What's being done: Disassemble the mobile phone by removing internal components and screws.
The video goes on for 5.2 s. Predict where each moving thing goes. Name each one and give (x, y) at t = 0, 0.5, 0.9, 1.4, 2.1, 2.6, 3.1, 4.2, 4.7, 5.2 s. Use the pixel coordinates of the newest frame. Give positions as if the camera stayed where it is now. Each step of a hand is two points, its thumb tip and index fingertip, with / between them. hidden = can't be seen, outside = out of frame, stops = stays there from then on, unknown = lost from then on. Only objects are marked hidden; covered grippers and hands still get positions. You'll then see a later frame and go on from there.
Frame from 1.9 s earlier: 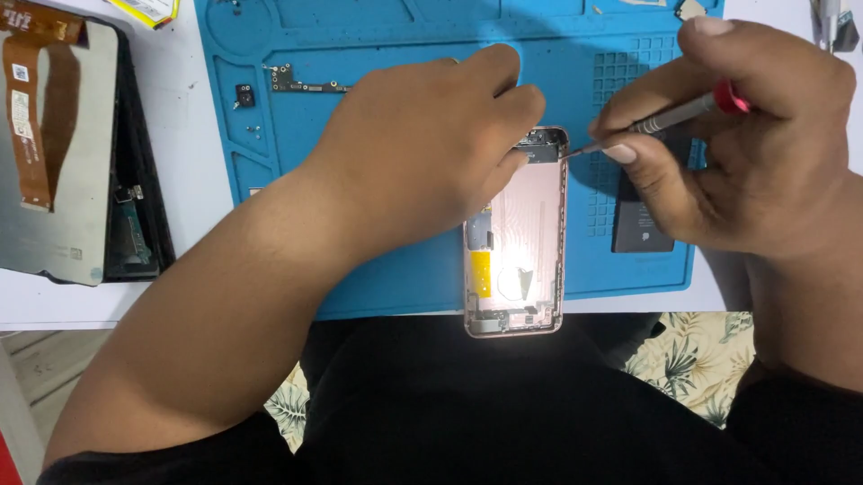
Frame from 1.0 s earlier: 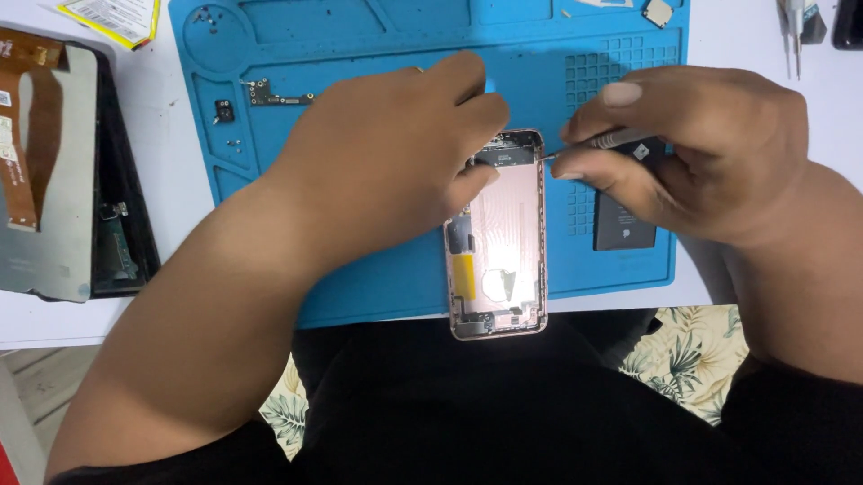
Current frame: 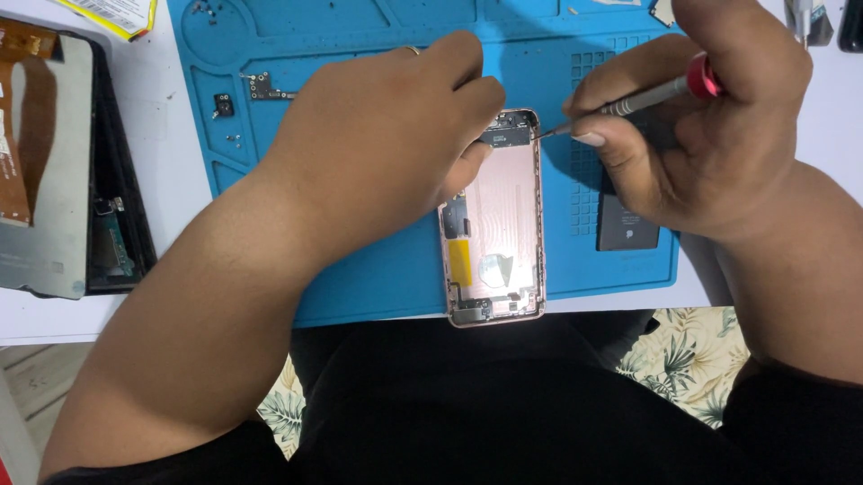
silver screwdriver with red cap: (631, 104) (588, 125) (596, 116) (545, 140) (559, 138) (614, 94) (649, 68) outside outside (558, 44)
left hand: (483, 151)/(476, 109) (479, 151)/(472, 112) (476, 150)/(465, 113) (475, 150)/(467, 113) (479, 147)/(467, 113) (481, 134)/(465, 112) (477, 129)/(476, 110) outside/(473, 23) (438, 5)/(425, 5) (451, 75)/(427, 89)
right hand: (586, 145)/outside (553, 156)/(573, 92) (557, 151)/(585, 85) (551, 159)/(561, 133) (565, 151)/(584, 124) (605, 120)/outside (620, 90)/outside outside outside (537, 76)/outside

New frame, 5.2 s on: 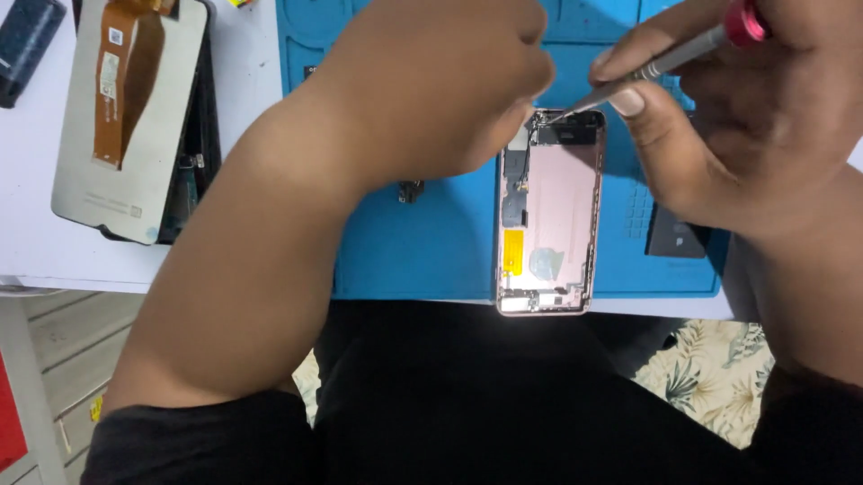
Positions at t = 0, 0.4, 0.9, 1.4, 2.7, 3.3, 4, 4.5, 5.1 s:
silver screwdriver with red cap: (655, 67) (616, 106) (613, 110) (564, 162) (592, 111) (646, 50) (602, 89) (550, 139) (645, 51)
left hand: (525, 87)/(500, 99) (514, 107)/(508, 102) (512, 112)/(502, 107) (499, 120)/(488, 116) (512, 114)/(517, 98) (509, 112)/(511, 104) (506, 119)/(512, 100) (505, 120)/(500, 109) (502, 117)/(505, 95)
right hand: (623, 95)/outside (589, 137)/(643, 6) (586, 141)/(630, 16) (575, 127)/(534, 125) (590, 146)/(596, 44) (643, 68)/outside (594, 115)/(592, 16) (556, 171)/(557, 116) (635, 71)/outside

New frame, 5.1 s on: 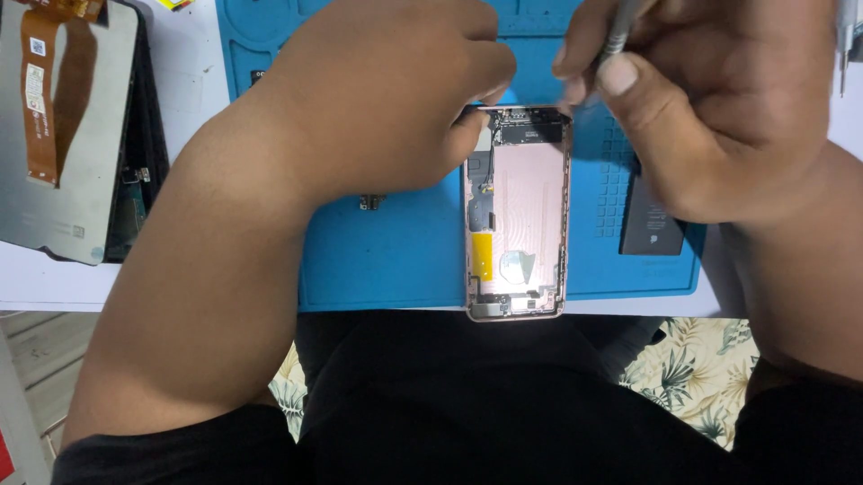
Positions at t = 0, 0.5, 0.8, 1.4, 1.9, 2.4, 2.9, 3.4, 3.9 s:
silver screwdriver with red cap: (615, 40) (516, 144) (504, 143) (532, 102) (579, 74) (578, 76) (552, 78) (565, 70) (555, 82)
left hand: (476, 112)/(478, 88) (458, 89)/(444, 90) (461, 89)/(444, 93) (456, 86)/(444, 91) (460, 85)/(456, 77) (461, 84)/(436, 101) (454, 85)/(432, 104) (456, 88)/(440, 98) (453, 85)/(429, 107)
right hand: (607, 61)/outside (512, 147)/(500, 133) (514, 140)/(511, 134) (519, 122)/(534, 91) (538, 92)/(550, 105) (614, 36)/(550, 73) (580, 36)/(527, 70) (597, 24)/(547, 54) (579, 42)/(528, 81)

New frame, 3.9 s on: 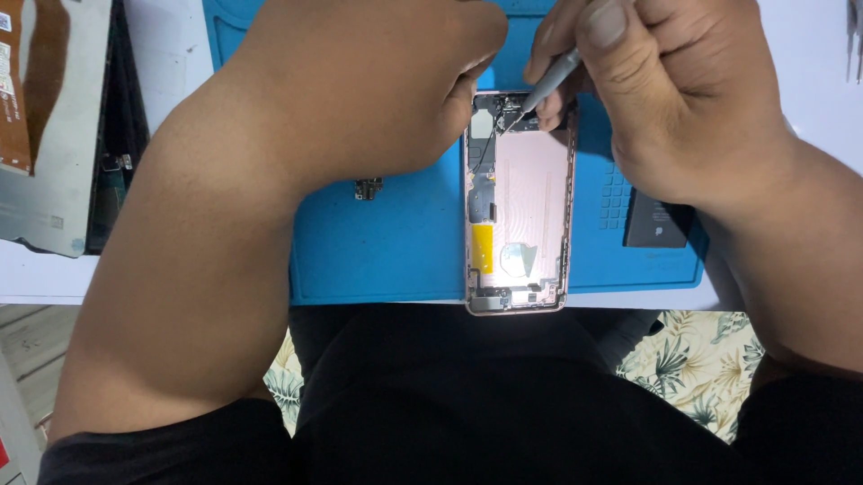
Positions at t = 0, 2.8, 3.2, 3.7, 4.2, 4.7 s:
silver screwdriver with red cap: (566, 65) hidden outside (629, 34) (618, 67) (611, 74)
left hand: (455, 69)/(429, 92) (466, 77)/(459, 69) (485, 109)/(481, 89) (492, 110)/(490, 87) (487, 101)/(482, 87) (486, 102)/(485, 84)
right hand: (595, 21)/(536, 64) outside (623, 49)/(613, 18) (583, 97)/outside (615, 100)/(578, 23) (603, 107)/(566, 47)

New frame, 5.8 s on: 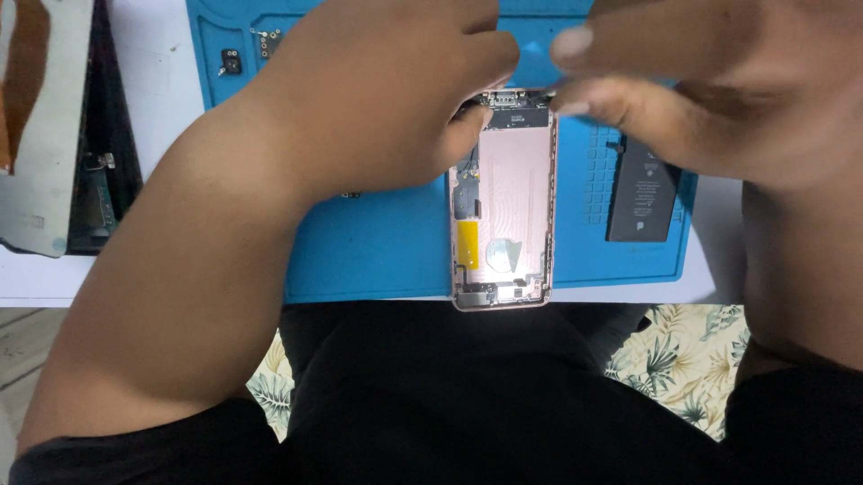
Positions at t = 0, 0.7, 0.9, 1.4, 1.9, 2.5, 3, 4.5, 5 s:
silver screwdriver with red cap: hidden (576, 90) (564, 96) (605, 65) (737, 55) (653, 81) (657, 81) (608, 101) (604, 118)
left hand: (478, 105)/(478, 81) (481, 107)/(480, 85) (479, 101)/(477, 81) (481, 108)/(482, 84) (482, 107)/(476, 102) (489, 146)/(486, 99) (489, 130)/(490, 99) (489, 116)/(477, 96) (489, 118)/(480, 93)
right hand: (584, 119)/(570, 62) (590, 123)/(576, 60) (609, 113)/(569, 76) (600, 92)/(568, 19) (710, 64)/(679, 41) (609, 118)/outside (605, 106)/outside (585, 162)/(618, 79) (600, 177)/(610, 141)

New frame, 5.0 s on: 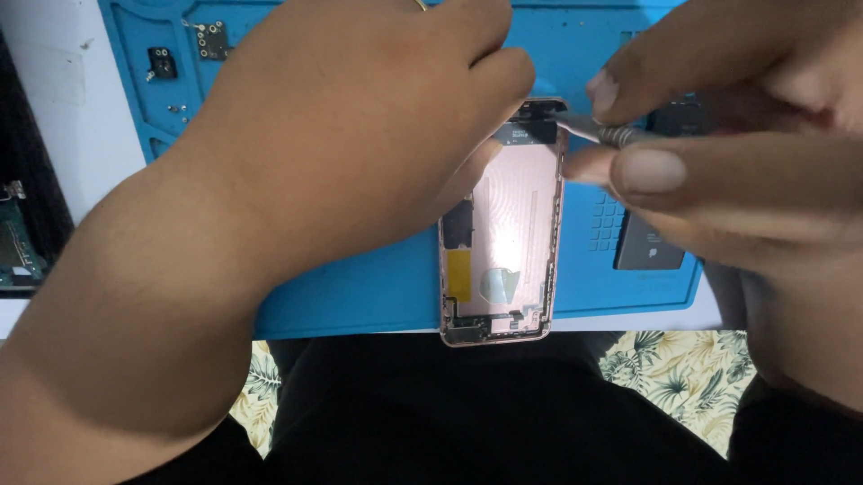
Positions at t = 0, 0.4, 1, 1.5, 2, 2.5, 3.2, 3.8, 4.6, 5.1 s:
silver screwdriver with red cap: (627, 137) (635, 111) (721, 73) (725, 72) (671, 98) (647, 98) (694, 91) (736, 62) (654, 28) (713, 43)
left hand: (484, 121)/(473, 90) (481, 122)/(470, 88) (483, 123)/(472, 88) (485, 121)/(473, 93) (483, 126)/(472, 99) (483, 118)/(472, 90) (480, 134)/(479, 87) (484, 133)/(476, 93) (484, 139)/(479, 88) (484, 128)/(480, 90)
right hand: (615, 202)/(636, 176) (616, 133)/(617, 99) (664, 113)/(646, 61) (660, 111)/(642, 65) (616, 146)/(655, 61) (623, 140)/(665, 67) (613, 159)/(710, 91) (677, 96)/(636, 79) (692, 6)/(652, 1) (666, 69)/(647, 42)

